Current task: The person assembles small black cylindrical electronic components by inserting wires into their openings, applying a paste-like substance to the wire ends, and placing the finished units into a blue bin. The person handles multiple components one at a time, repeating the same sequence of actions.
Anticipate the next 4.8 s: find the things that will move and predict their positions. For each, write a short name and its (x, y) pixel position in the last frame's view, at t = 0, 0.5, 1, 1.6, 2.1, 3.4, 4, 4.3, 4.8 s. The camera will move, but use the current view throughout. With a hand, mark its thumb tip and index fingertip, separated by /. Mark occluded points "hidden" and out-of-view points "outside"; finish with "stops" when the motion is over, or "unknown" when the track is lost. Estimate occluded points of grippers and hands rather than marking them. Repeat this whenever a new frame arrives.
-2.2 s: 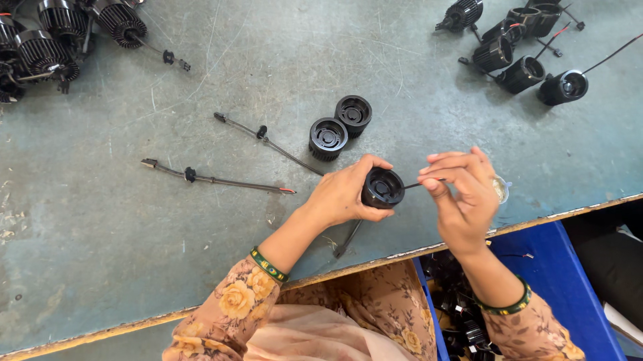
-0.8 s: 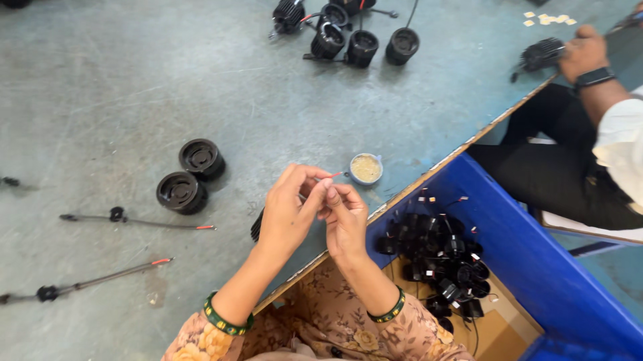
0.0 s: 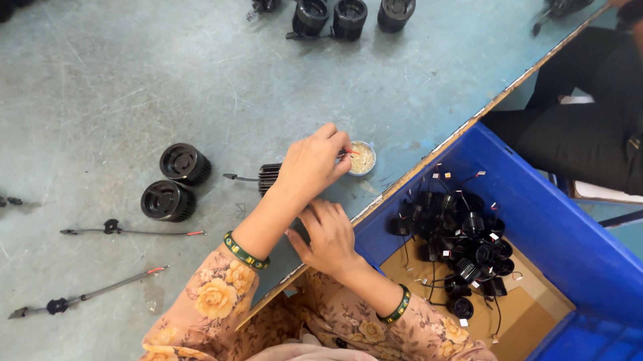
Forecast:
black finned cylindrical housing with wire fitted: (273, 179) (274, 177) (274, 177) (274, 175) (272, 178) (274, 174) (264, 198) (257, 213) (237, 218)
left hand: (349, 157)/(344, 149) (345, 155)/(342, 148) (348, 153)/(341, 148) (340, 141)/(345, 133) (345, 143)/(349, 135) (348, 146)/(347, 135) (320, 161)/(319, 153) (284, 199)/(281, 189) (237, 195)/(231, 174)
right hand: (289, 231)/(297, 208) (286, 234)/(292, 211) (287, 234)/(292, 212) (286, 232)/(290, 215) (286, 232)/(291, 216) (287, 231)/(292, 214) (289, 223)/(302, 205) (284, 219)/(303, 179) (261, 213)/(269, 172)

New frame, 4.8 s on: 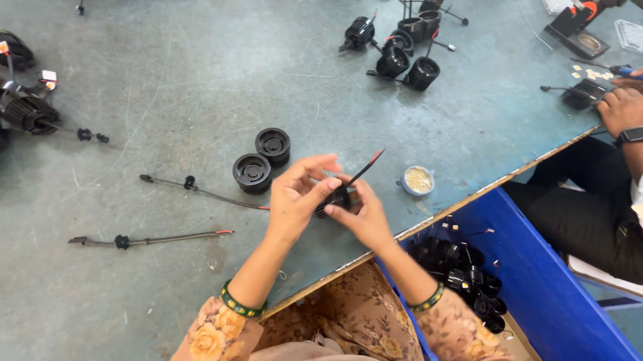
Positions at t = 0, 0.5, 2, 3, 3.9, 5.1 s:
black finned cylindrical housing with wire fitted: (333, 200) (417, 100) (426, 63) stops
black cable with grommet and red tip: (207, 194) (207, 194) (207, 194) (271, 197) (269, 201) (306, 191)
left hand: (330, 182)/(329, 163) (328, 186)/(327, 179) (322, 179)/(324, 171) (322, 199)/(321, 192) (320, 204)/(316, 200) (308, 198)/(311, 189)
right hand: (326, 208)/(338, 175) (408, 107)/(429, 84) (347, 186)/(340, 181) (335, 196)/(333, 187) (340, 196)/(339, 198) (378, 186)/(365, 190)

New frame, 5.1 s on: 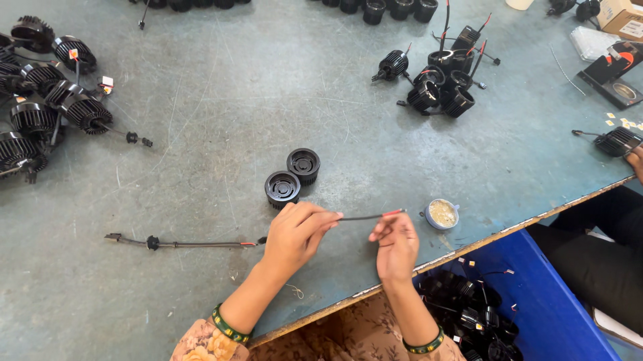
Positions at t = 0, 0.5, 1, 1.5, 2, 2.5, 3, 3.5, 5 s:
black cable with grommet and red tip: (334, 219) (360, 224) (328, 214) (332, 221) (330, 221) (344, 243) (355, 258) (359, 272) (504, 211)
left hand: (333, 224)/(337, 217) (334, 229)/(330, 221) (327, 215)/(322, 207) (331, 220)/(328, 211) (328, 216)/(325, 210) (340, 225)/(344, 222) (356, 246)/(356, 247) (361, 263)/(357, 266) (357, 273)/(355, 269)
right hand: (401, 218)/(387, 221) (368, 232)/(369, 218) (347, 238)/(341, 227) (343, 242)/(337, 239) (340, 246)/(336, 247) (360, 229)/(347, 218) (364, 225)/(357, 224) (366, 224)/(360, 216) (451, 209)/(454, 208)

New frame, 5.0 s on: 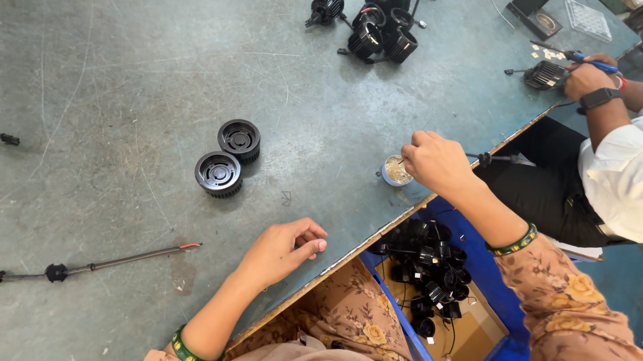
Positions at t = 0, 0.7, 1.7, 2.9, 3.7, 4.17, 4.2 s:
black finned cylindrical housing: (219, 173) (219, 173) (219, 173) (224, 171) (221, 166) (232, 166) (234, 167)
black cable with grommet and red tip: (458, 157) (453, 161) (447, 164) (336, 180) (297, 207) (304, 221) (305, 221)
left hand: (323, 244)/(320, 239) (323, 245)/(322, 239) (323, 245)/(322, 238) (243, 172)/(205, 140) (191, 150)/(237, 144) (208, 152)/(238, 146) (209, 153)/(238, 147)
right hand: (407, 161)/(410, 159) (407, 162)/(410, 158) (411, 166)/(411, 161) (342, 135)/(337, 126) (293, 207)/(293, 199) (294, 210)/(291, 209) (294, 210)/(291, 209)

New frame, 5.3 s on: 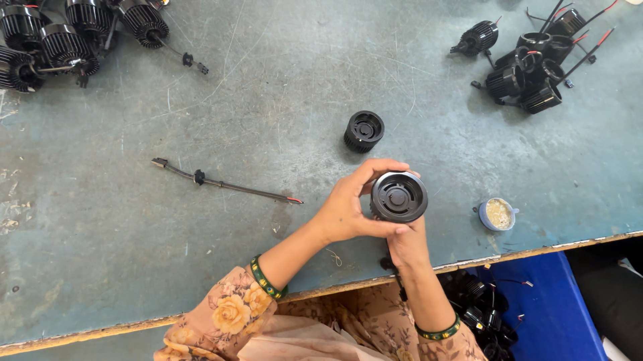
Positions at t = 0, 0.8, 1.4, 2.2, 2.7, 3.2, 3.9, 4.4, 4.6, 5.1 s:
black finned cylindrical housing: (399, 198) (400, 203) (394, 198) (399, 206) (388, 194) (389, 222) (377, 212) (387, 211) (389, 213) (395, 230)
black cable with grommet and red tip: (391, 246) (403, 250) (388, 241) (388, 249) (377, 241) (384, 271) (378, 260) (362, 255) (363, 256) (363, 265)
left hand: (403, 231)/(403, 168) (402, 239)/(410, 174) (397, 222)/(387, 181) (400, 228)/(387, 195) (394, 222)/(381, 189) (389, 248)/(382, 210) (379, 235)/(369, 194) (385, 237)/(384, 185) (390, 238)/(386, 185) (386, 257)/(401, 201)
right hand: (397, 218)/(398, 184) (393, 218)/(392, 207) (393, 231)/(387, 223) (385, 231)/(377, 231) (432, 208)/(432, 201) (394, 218)/(397, 205) (372, 207)/(369, 199) (389, 204)/(388, 203) (392, 206)/(389, 206) (402, 223)/(402, 224)

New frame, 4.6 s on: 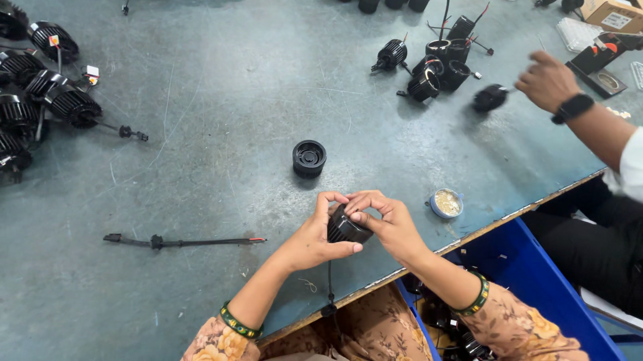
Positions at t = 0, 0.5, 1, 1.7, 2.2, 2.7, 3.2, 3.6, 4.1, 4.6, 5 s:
black finned cylindrical housing: (350, 226) (358, 240) (374, 264) (355, 234) (350, 227) (354, 189) (446, 109) (450, 102) stops
black cable with grommet and red tip: (331, 274) (331, 282) (391, 252) (355, 220) (350, 212) (353, 181) (456, 99) stops
black cable with grommet and red tip: (185, 243) (185, 243) (185, 243) (185, 243) (185, 243) (185, 243) (185, 243) (185, 243) (188, 241) (270, 251) (275, 242)
left hand: (359, 249)/(345, 200) (359, 268)/(360, 211) (370, 291)/(383, 234) (359, 251)/(353, 207) (355, 238)/(340, 201) (336, 201)/(314, 177) (336, 209)/(323, 186) (299, 183)/(287, 167) (235, 239)/(232, 232) (305, 263)/(304, 235) (309, 257)/(303, 248)
right hand: (354, 218)/(352, 219) (366, 232)/(367, 233) (431, 243)/(429, 240) (426, 225)/(413, 193) (364, 232)/(372, 210) (366, 199)/(368, 186) (450, 102)/(457, 93) (405, 108)/(414, 109) (317, 166)/(322, 160) (324, 207)/(320, 205) (334, 201)/(330, 201)

